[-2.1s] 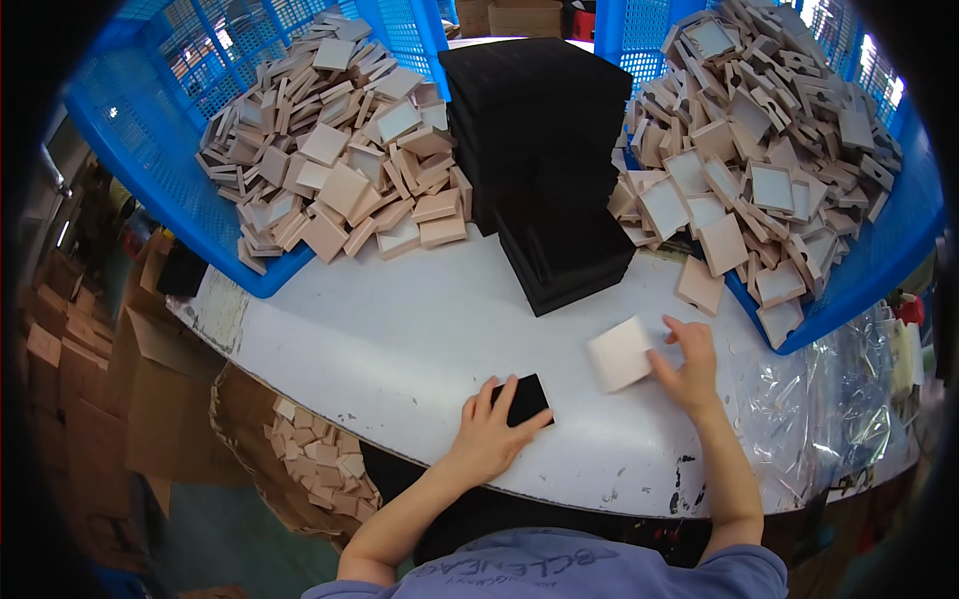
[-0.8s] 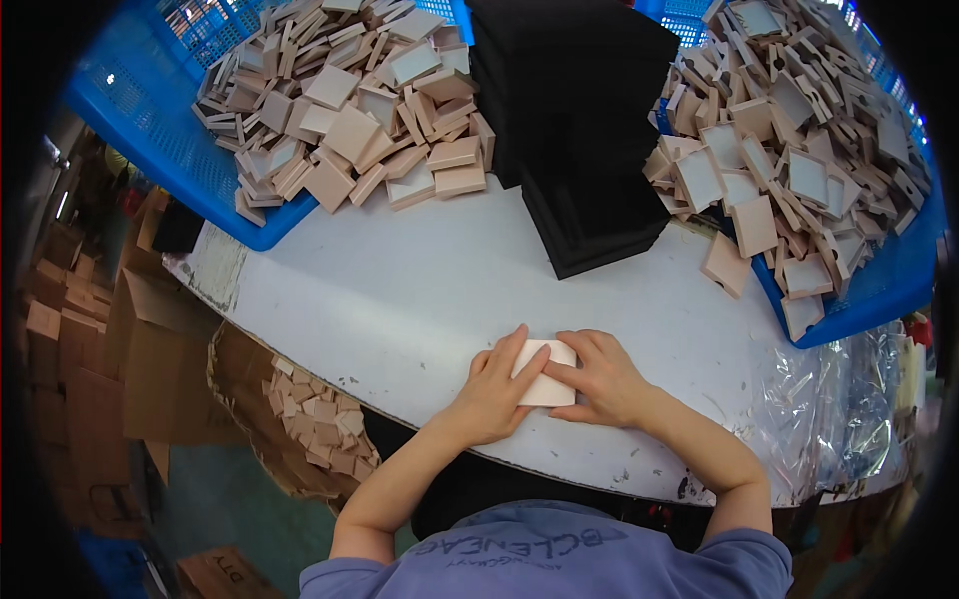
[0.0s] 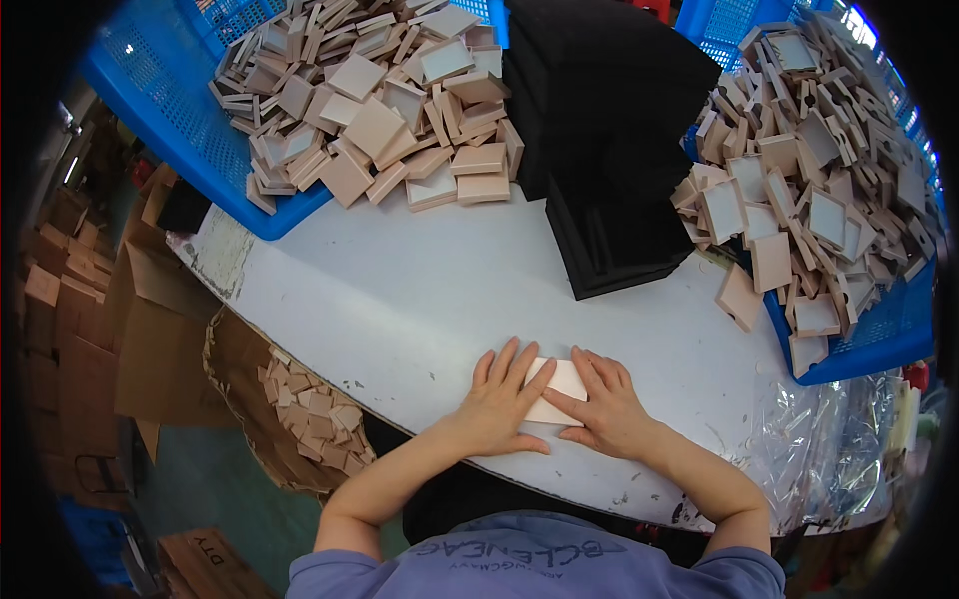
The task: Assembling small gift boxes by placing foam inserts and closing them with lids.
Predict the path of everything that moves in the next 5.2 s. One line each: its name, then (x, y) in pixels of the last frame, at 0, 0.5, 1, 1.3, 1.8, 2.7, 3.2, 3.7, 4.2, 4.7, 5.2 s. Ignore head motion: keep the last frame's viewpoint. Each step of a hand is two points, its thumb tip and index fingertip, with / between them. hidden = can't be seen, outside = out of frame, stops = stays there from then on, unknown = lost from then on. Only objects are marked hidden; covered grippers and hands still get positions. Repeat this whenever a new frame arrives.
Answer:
pink box lid: (554, 391) (556, 427) stops
pink box base: (432, 189) (437, 200) (462, 264) (574, 407) (567, 396) (570, 398) (559, 402) hidden hidden hidden hidden
black foam insert: hidden hidden hidden (620, 221) (571, 382) (565, 396) hidden hidden hidden hidden hidden
pink box lid: (740, 297) (740, 297) (740, 297) (740, 297) (740, 297) (640, 353) (559, 396) (531, 400) stops
pink box base: hidden hidden (460, 243) (452, 262) (452, 262) (452, 262) (452, 262) (452, 259) (589, 394) (578, 393) (581, 390)
black foam insert: hidden hidden hidden hidden hidden hidden hidden hidden (663, 214) (574, 390) (579, 388)
left hand: (537, 422)/(549, 364) (438, 233)/(433, 224) (459, 310)/(452, 307) (552, 433)/(546, 422) (559, 429)/(547, 358) (550, 434)/(556, 376) (546, 430)/(560, 366) (485, 311)/(451, 273) (566, 421)/(573, 361) (571, 433)/(556, 354) (572, 432)/(592, 385)
right hand: (564, 436)/(546, 394) (584, 401)/(587, 350) (632, 270)/(629, 240) (650, 248)/(647, 231) (589, 420)/(584, 410) (628, 379)/(652, 330) (552, 434)/(554, 388) (632, 287)/(634, 258) (683, 246)/(685, 236) (585, 428)/(579, 418) (708, 244)/(708, 231)

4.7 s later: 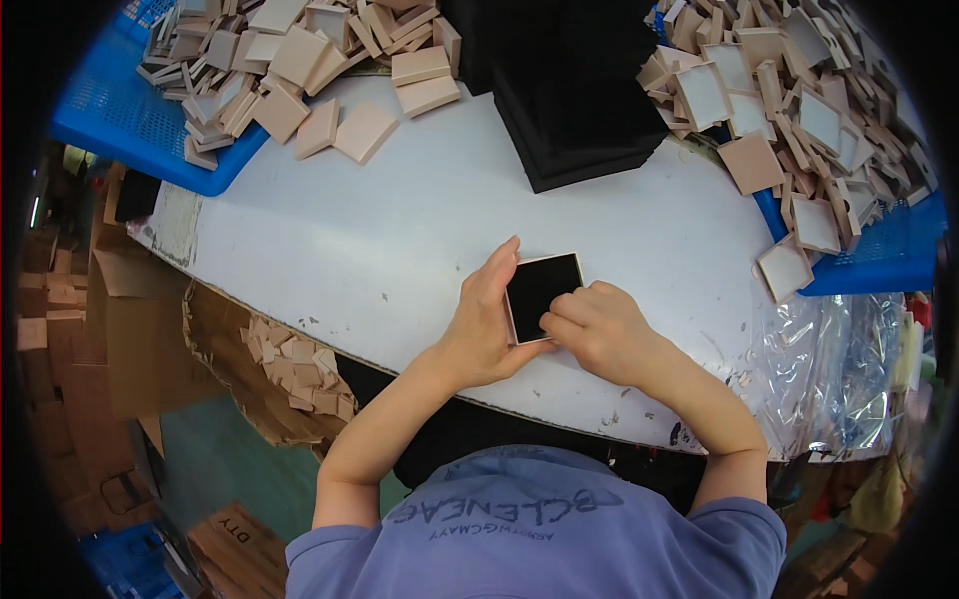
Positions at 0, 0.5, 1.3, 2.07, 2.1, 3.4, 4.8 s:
pink box base: (544, 298) (551, 296) (540, 301) (537, 300) (537, 302) (529, 313) hidden
pink box lid: (703, 96) (705, 99) (608, 264) (586, 237) (585, 239) (530, 303) (530, 303)
pink box base: (364, 132) (364, 132) (364, 132) (364, 132) (364, 132) (364, 132) (541, 312)
left hand: (548, 346)/(516, 255) (549, 345)/(565, 290) (533, 350)/(492, 261) (529, 351)/(498, 258) (528, 352)/(497, 257) (502, 326)/(499, 237) (524, 355)/(507, 254)
right hand: (562, 339)/(553, 328) (687, 134)/(685, 120) (609, 254)/(617, 220) (581, 288)/(596, 236) (580, 287)/(598, 233) (561, 306)/(550, 239) (599, 286)/(586, 263)

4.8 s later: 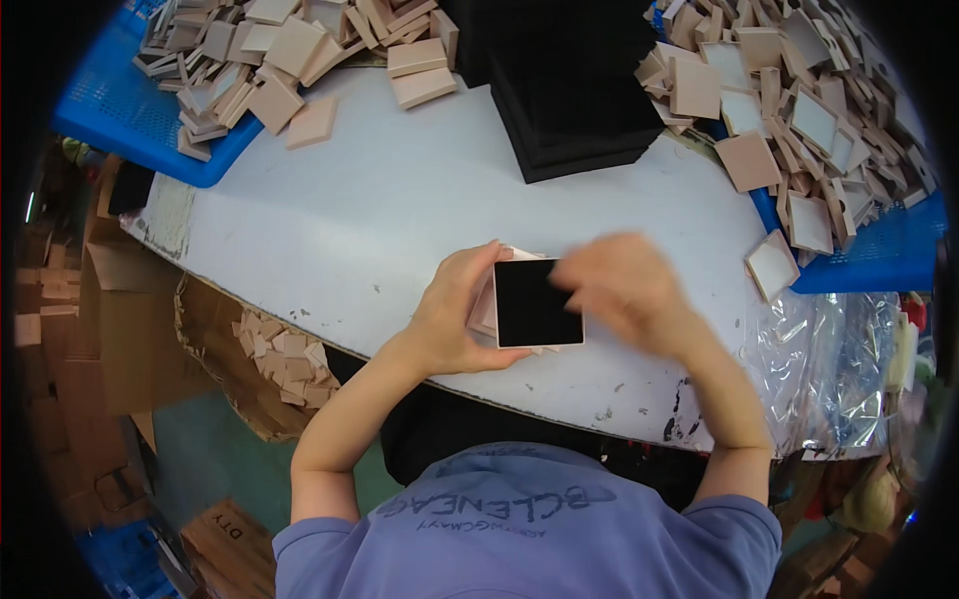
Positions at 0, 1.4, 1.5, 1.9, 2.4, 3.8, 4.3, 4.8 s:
pink box lid: (524, 341) (524, 341) (524, 341) (524, 341) (493, 342) hidden hidden hidden
pink box base: (538, 304) (533, 295) (532, 301) (530, 303) (491, 303) hidden hidden hidden
black foam insert: (538, 302) (520, 323) hidden hidden hidden hidden hidden hidden
pink box lid: (748, 160) (537, 277) (533, 288) (532, 290) (490, 288) hidden hidden hidden
bunch of pink box bases: hidden hidden hidden (297, 42) (297, 42) (298, 70) (380, 124) (355, 164)
pink box base: hidden hidden hidden hidden hidden hidden (336, 235) (347, 307)
left hand: (519, 348)/(505, 244) (516, 335)/(517, 249) (516, 335)/(520, 256) (513, 341)/(533, 274) (480, 343)/(462, 285) (279, 26)/(267, 32) (360, 77)/(354, 86) (209, 98)/(191, 111)
right hand: (597, 280)/(585, 255) (546, 325)/(540, 245) (543, 339)/(527, 269) (540, 342)/(526, 283) (520, 350)/(531, 271) (512, 364)/(503, 317) (508, 355)/(499, 311) (515, 363)/(505, 323)

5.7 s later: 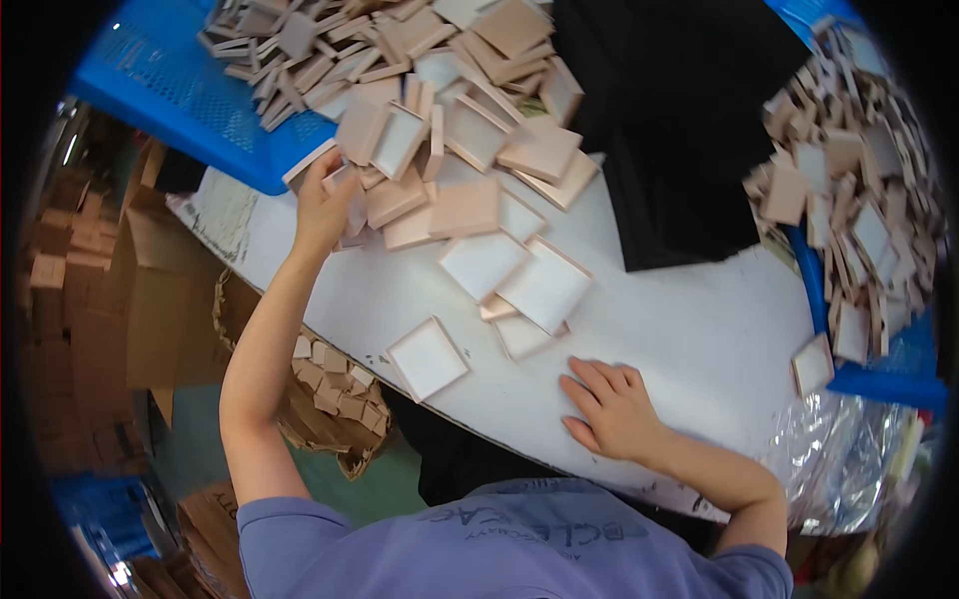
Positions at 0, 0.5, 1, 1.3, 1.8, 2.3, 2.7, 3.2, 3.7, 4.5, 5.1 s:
bunch of pink box bases: (393, 165) (417, 188) stops
pink box base: (429, 359) (429, 352) (471, 370) (563, 405) (567, 407) (574, 400) (573, 396) (582, 412) hidden hidden hidden
black foam insert: hidden hidden (766, 204) (582, 392) (568, 406) (574, 399) (573, 395) hidden hidden hidden hidden
pink box lid: (812, 365) (812, 365) (812, 365) (812, 365) (812, 365) (694, 367) (659, 367) (584, 408) (606, 447) stops
pink box base: (545, 286) (545, 286) (545, 286) (545, 286) (545, 286) (545, 286) (545, 286) (545, 286) (548, 280) (597, 415) (594, 420)
black foam insert: hidden hidden hidden hidden hidden hidden hidden hidden hidden (644, 351) (590, 415)
left hand: (353, 175)/(345, 154) (444, 375)/(428, 315) (482, 406)/(460, 357) (566, 437)/(545, 360) (557, 441)/(579, 385) (567, 438)/(587, 389) (560, 432)/(584, 394) (571, 437)/(588, 378) (556, 339)/(544, 315) (584, 449)/(576, 416) (576, 449)/(591, 391)
right hand: (571, 422)/(567, 382) (693, 245)/(697, 215) (788, 234)/(783, 221) (600, 429)/(588, 417) (736, 369)/(753, 350) (732, 363)/(720, 364) (635, 408)/(665, 340) (576, 452)/(580, 393) (679, 299)/(693, 263) (683, 383)/(683, 373) (731, 283)/(737, 268)

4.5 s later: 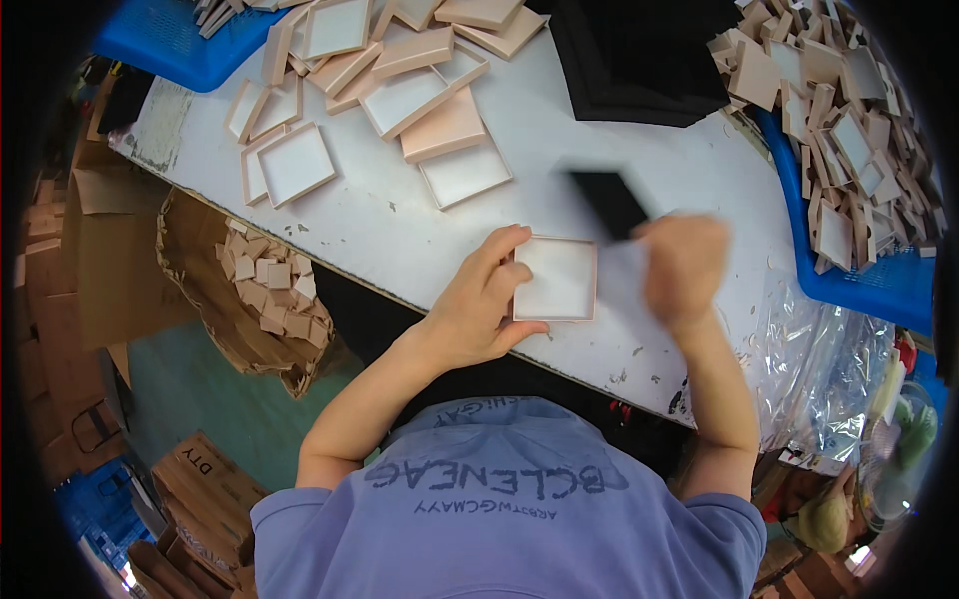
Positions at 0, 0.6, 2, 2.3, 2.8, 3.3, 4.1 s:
black foam insert: (607, 202) (546, 288) hidden hidden hidden hidden hidden
pink box base: (465, 172) (465, 172) (465, 172) (477, 170) (564, 281) stops
black foam insert: hidden hidden hidden hidden (589, 228) (552, 277) (556, 280)
left hand: (541, 332)/(529, 286) (532, 333)/(545, 256) (525, 323)/(535, 236) (470, 209)/(455, 192) (548, 327)/(532, 293) (537, 329)/(548, 274) (545, 330)/(571, 306)
right hand: (656, 244)/(656, 229) (705, 148)/(712, 133) (568, 334)/(546, 278) (657, 104)/(664, 70) (631, 254)/(622, 237) (699, 161)/(706, 154) (791, 187)/(794, 182)

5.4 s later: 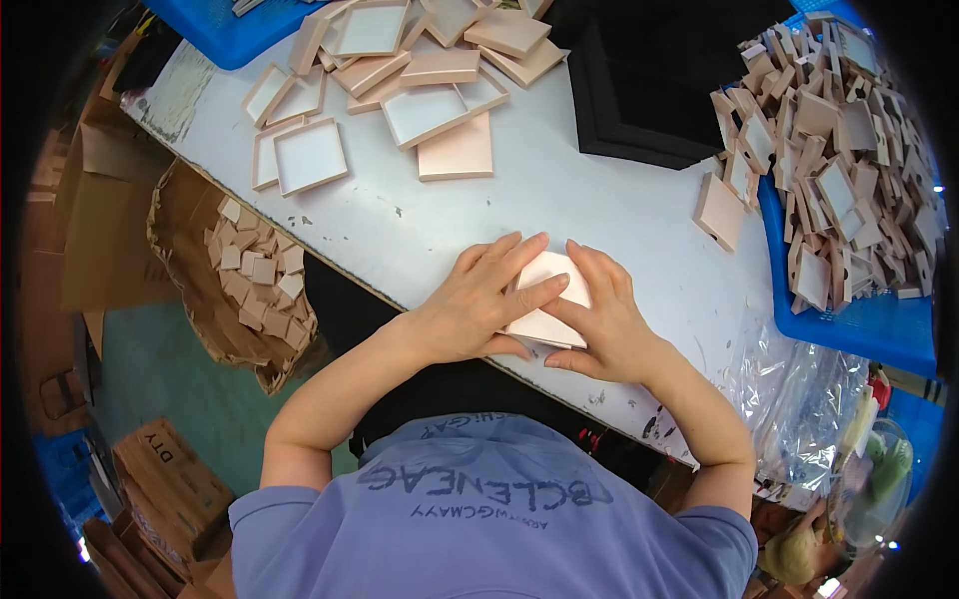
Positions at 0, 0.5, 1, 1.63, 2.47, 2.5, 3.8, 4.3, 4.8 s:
pink box lid: (542, 338) (348, 303) hidden hidden hidden hidden hidden hidden hidden
pink box lid: (548, 298) (348, 288) hidden hidden hidden hidden hidden hidden hidden
pink box base: (310, 156) (310, 156) (306, 158) (509, 275) (531, 278) (531, 278) (524, 289) hidden hidden
black foam insert: hidden hidden hidden (737, 45) (531, 277) (531, 277) hidden hidden hidden
pink box lid: (719, 211) (719, 211) (719, 211) (719, 211) (718, 211) (718, 211) (524, 281) hidden hidden
pink box base: (424, 114) (424, 114) (424, 114) (424, 114) (424, 114) (424, 114) (425, 115) (533, 279) (541, 285)
black foam insert: hidden hidden hidden hidden hidden hidden hidden (719, 54) (541, 284)
left hand: (523, 341)/(565, 279) (373, 333)/(295, 285) (312, 206)/(292, 173) (497, 312)/(488, 298) (521, 325)/(553, 279) (521, 324)/(553, 279) (446, 173)/(435, 129) (528, 320)/(510, 307) (533, 330)/(518, 247)
right hand: (550, 359)/(540, 301) (678, 89)/(715, 37) (688, 66)/(703, 34) (756, 71)/(754, 59) (704, 223)/(728, 197) (704, 228)/(729, 200) (652, 159)/(668, 109) (732, 73)/(735, 68) (545, 330)/(534, 315)

